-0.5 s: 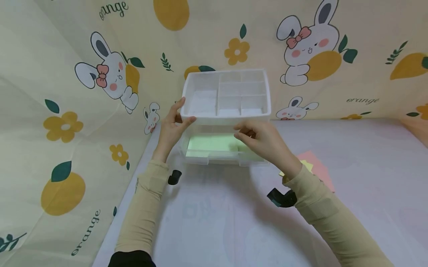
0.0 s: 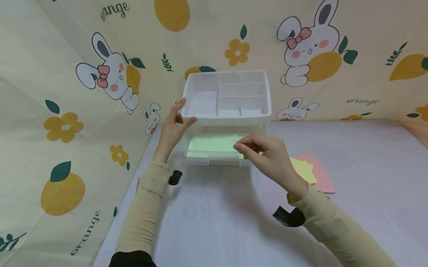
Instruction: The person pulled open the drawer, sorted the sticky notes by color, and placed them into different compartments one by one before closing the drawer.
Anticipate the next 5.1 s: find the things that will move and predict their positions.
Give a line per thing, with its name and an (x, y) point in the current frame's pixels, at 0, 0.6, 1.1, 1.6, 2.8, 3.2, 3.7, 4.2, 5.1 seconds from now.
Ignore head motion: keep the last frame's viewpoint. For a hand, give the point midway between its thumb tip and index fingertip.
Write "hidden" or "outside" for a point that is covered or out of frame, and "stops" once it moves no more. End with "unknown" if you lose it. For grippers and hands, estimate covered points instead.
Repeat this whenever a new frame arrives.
clear plastic drawer: (225, 151) (225, 151) (226, 149) (225, 146) (226, 130) stops
right hand: (240, 149) (231, 170) (225, 166) (223, 161) (227, 138) (227, 137) (230, 148) (231, 150) (232, 156)

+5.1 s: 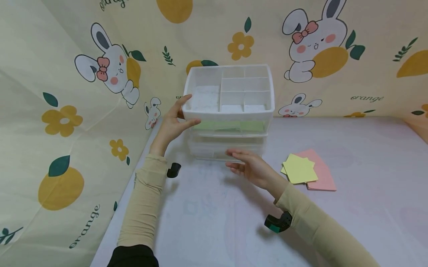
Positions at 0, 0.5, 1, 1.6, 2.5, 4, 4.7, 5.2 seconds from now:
clear plastic drawer: (227, 148) (226, 154) (225, 158) stops
right hand: (233, 152) (234, 165) (235, 170) (233, 174) (275, 142) (304, 163) (308, 158) (309, 157)

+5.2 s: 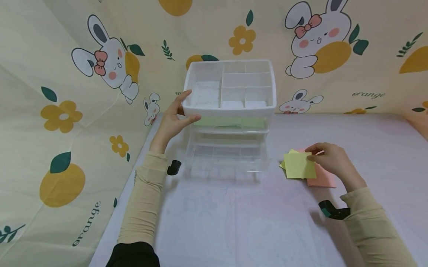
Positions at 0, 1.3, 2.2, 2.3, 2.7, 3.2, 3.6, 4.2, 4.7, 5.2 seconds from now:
yellow sticky note pad: (300, 165) (282, 132) (227, 143) (224, 145) (219, 149) (217, 147) (216, 150) stops
right hand: (310, 154) (304, 126) (243, 135) (241, 137) (233, 141) (233, 139) (231, 142) (229, 143) stops

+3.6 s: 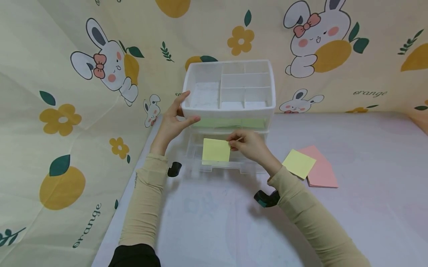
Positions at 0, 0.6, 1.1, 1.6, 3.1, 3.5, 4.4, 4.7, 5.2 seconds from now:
yellow sticky note pad: (299, 163) (299, 163) (299, 163) (299, 163) (299, 163) (297, 164) (297, 161) (299, 157) (300, 144)
right hand: (231, 142) (229, 144) (229, 146) (228, 145) (299, 142) (306, 154) (309, 152) (312, 148) (319, 135)

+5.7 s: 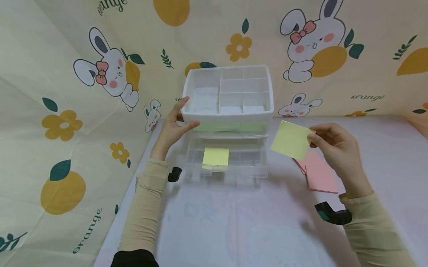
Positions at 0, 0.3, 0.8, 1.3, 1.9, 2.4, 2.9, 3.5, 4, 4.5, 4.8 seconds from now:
yellow sticky note pad: (293, 140) (277, 139) (255, 143) (247, 154) (246, 156) stops
right hand: (312, 133) (297, 132) (272, 135) (260, 144) (259, 148) (259, 149) (257, 148) (248, 155) (230, 182) (226, 189) (227, 185)

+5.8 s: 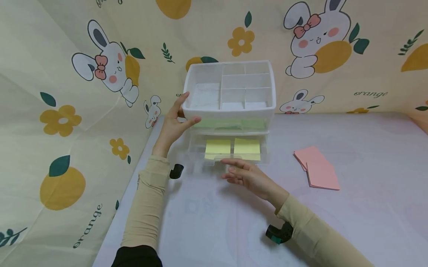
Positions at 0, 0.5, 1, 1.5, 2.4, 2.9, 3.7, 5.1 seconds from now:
clear plastic drawer: (229, 151) (229, 144) (230, 139) stops
clear plastic drawer: hidden hidden (227, 152) (227, 152) (229, 152) (228, 155) (229, 165) (229, 167)
right hand: (228, 166) (228, 150) (228, 144) (230, 148) (232, 155) (234, 159) (236, 176) (253, 159)

